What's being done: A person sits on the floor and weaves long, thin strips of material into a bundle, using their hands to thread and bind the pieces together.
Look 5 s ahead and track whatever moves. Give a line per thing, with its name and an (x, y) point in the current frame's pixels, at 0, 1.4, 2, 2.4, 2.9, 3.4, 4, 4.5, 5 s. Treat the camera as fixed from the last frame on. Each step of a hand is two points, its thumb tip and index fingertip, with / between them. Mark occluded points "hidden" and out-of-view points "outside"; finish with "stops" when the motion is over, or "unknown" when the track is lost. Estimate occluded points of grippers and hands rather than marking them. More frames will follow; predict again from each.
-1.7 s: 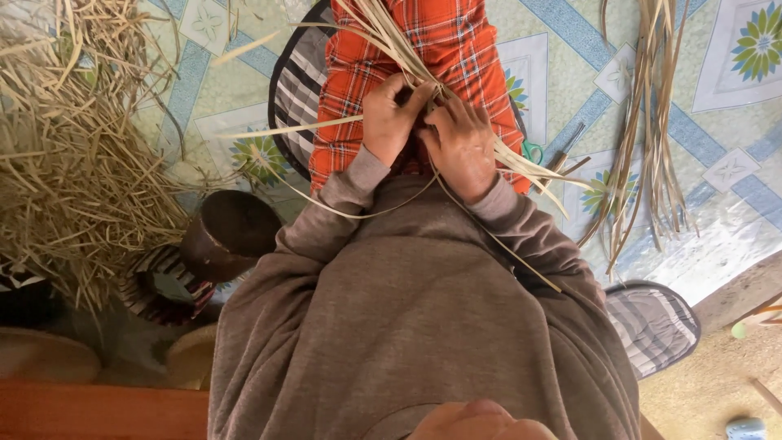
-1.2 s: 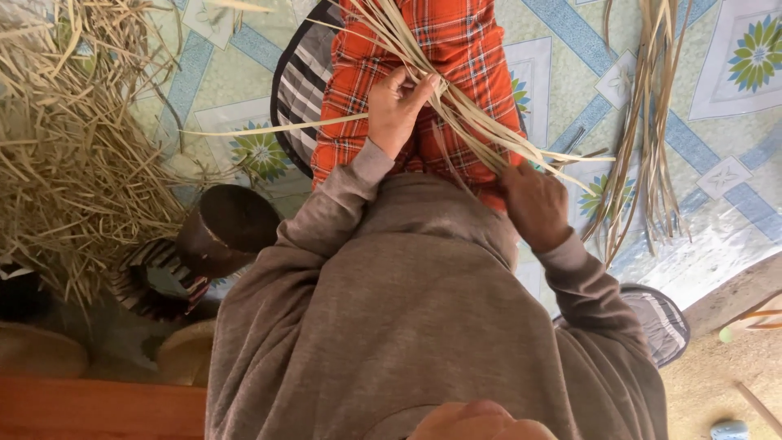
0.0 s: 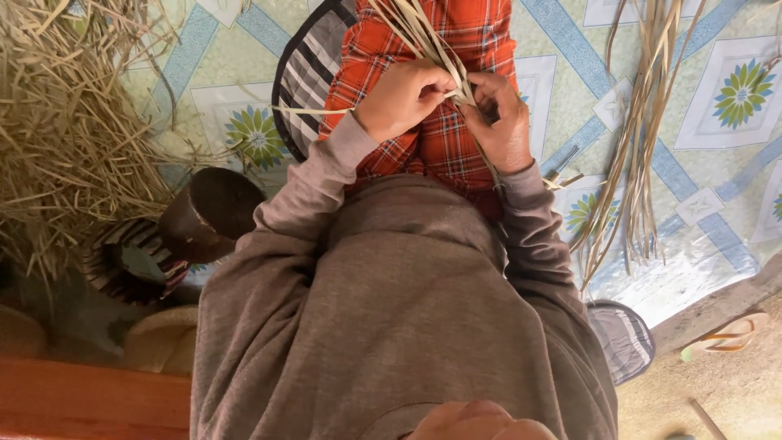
woven bundle of pale leaf strips: (459, 93) (449, 106) (478, 99) (475, 91) (472, 79) (466, 78) (456, 93) (451, 99) (458, 87)
left hand: (443, 96)/(451, 90) (436, 100)/(423, 99) (467, 99)/(461, 93) (458, 88)/(457, 86) (454, 78)/(447, 83) (455, 81)/(445, 88) (429, 93)/(421, 126) (443, 22)/(424, 54) (428, 64)/(412, 36)
right hand: (466, 109)/(471, 77) (444, 138)/(442, 123) (463, 129)/(489, 111) (496, 126)/(499, 93) (505, 40)/(510, 34) (477, 146)/(496, 129) (453, 112)/(479, 71) (450, 113)/(468, 75) (458, 101)/(474, 71)

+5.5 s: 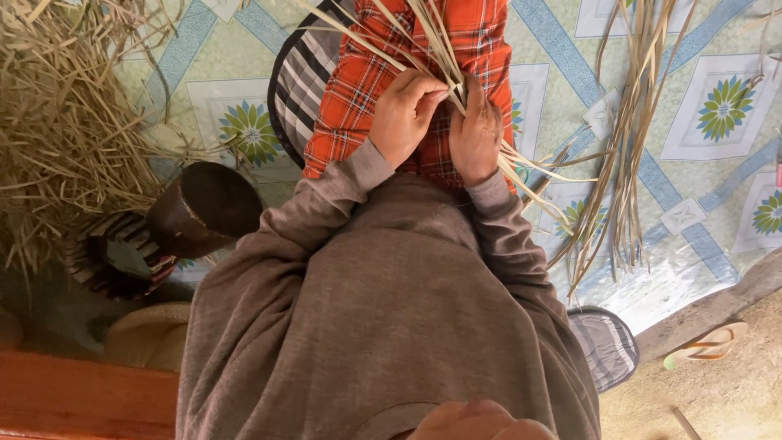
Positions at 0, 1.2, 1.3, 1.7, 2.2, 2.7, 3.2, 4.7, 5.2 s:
woven bundle of pale leaf strips: (455, 89) (454, 99) (448, 101) (454, 100) (447, 103) (438, 90) (429, 86) (451, 116) (443, 113)
left hand: (444, 94)/(442, 88) (432, 108)/(429, 100) (443, 97)/(450, 107) (401, 85)/(400, 84) (460, 50)/(447, 88) (446, 40)/(444, 72) (445, 49)/(450, 74) (472, 74)/(467, 83) (462, 53)/(454, 77)
right hand: (457, 108)/(467, 74) (456, 103)/(473, 69) (456, 119)/(464, 75) (464, 113)/(475, 79) (456, 127)/(476, 87) (475, 117)/(485, 124) (452, 71)/(457, 57) (470, 132)/(443, 142) (429, 131)/(421, 142)

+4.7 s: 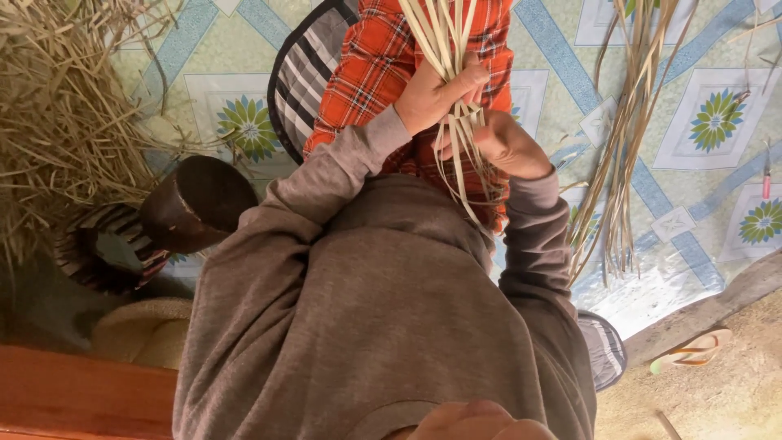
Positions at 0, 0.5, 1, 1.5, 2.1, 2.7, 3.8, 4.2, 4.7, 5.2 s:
woven bundle of pale leaf strips: (461, 116) (452, 113) (453, 110) (455, 111) (460, 104) (455, 91) (457, 95) stops
left hand: (483, 74)/(478, 84) (475, 53)/(464, 77) (404, 11)/(382, 2) (439, 98)/(433, 97) (461, 88)/(449, 96) (460, 70)/(444, 88) (451, 76)/(436, 99) (450, 81)/(446, 83) (446, 95)/(435, 90) (455, 75)/(436, 90)
right hand: (480, 132)/(450, 142) (438, 130)/(428, 141) (458, 105)/(439, 128) (459, 109)/(442, 131) (463, 125)/(480, 95) (460, 115)/(466, 91) (456, 120)/(460, 110) (452, 125)/(451, 116) (453, 128)/(453, 115) (478, 111)/(479, 102)

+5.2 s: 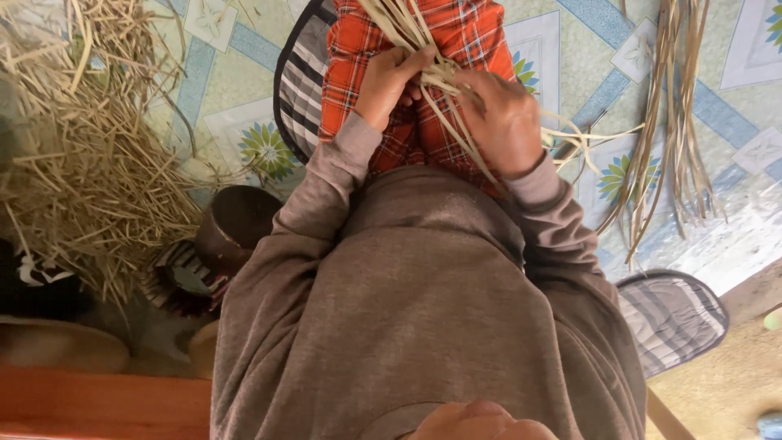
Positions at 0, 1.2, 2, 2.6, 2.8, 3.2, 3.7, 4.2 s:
woven bundle of pale leaf strips: (440, 77) (439, 82) (432, 99) (457, 99) (452, 102) (450, 106) (453, 102) (458, 97)
left hand: (429, 53)/(419, 74) (430, 57)/(425, 79) (440, 64)/(441, 70) (474, 65)/(473, 56) (465, 69)/(496, 51) (480, 75)/(464, 95) (469, 44)/(454, 79) (468, 51)/(451, 79)
right hand: (464, 84)/(460, 74) (460, 118)/(463, 113) (447, 132)/(451, 127) (447, 116)/(480, 79) (450, 123)/(466, 117) (449, 129)/(467, 127) (444, 136)/(478, 113) (492, 74)/(496, 67)

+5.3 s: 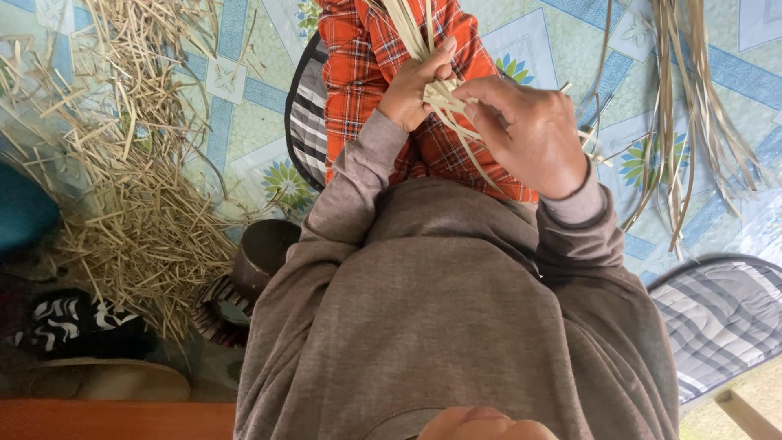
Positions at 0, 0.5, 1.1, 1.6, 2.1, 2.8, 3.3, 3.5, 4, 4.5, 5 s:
woven bundle of pale leaf strips: (440, 95) (441, 101) (437, 99) (427, 86) (423, 81) (443, 95) (448, 108) (457, 110) (462, 115) (457, 116) (456, 117)
left hand: (447, 48)/(443, 78) (439, 49)/(439, 82) (428, 44)/(441, 81) (410, 38)/(427, 71) (410, 38)/(420, 63) (444, 45)/(455, 52) outside/(404, 18) (355, 10)/outside (458, 113)/(443, 93) (448, 98)/(432, 109) (398, 56)/(396, 43)
right hand: (474, 102)/(465, 90) (440, 127)/(461, 129) (444, 134)/(448, 144) (422, 162)/(433, 166) (430, 173)/(443, 177) (438, 149)/(450, 63) (446, 113)/(431, 130) (459, 107)/(441, 129) (459, 117)/(457, 151) (457, 119)/(447, 149) (456, 119)/(445, 143)

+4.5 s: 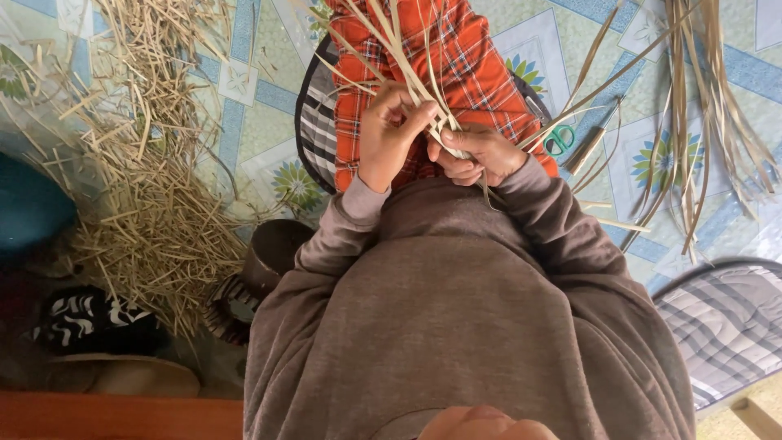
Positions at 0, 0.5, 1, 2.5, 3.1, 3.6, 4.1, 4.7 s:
woven bundle of pale leaf strips: (445, 126) (444, 126) (444, 122) (432, 126) (436, 113) (433, 118) (430, 108) (432, 105)
left hand: (436, 108)/(421, 119) (386, 67)/(385, 54) (439, 113)/(419, 116) (435, 78)/(428, 113) (418, 70)/(427, 106) (436, 91)/(447, 93) (422, 61)/(430, 93) (428, 64)/(442, 64)
right hand: (445, 128)/(436, 157) (445, 128)/(434, 152) (441, 127)/(434, 152) (441, 142)/(454, 117) (434, 127)/(447, 131) (445, 123)/(432, 134) (438, 159)/(446, 102) (446, 116)/(463, 114)

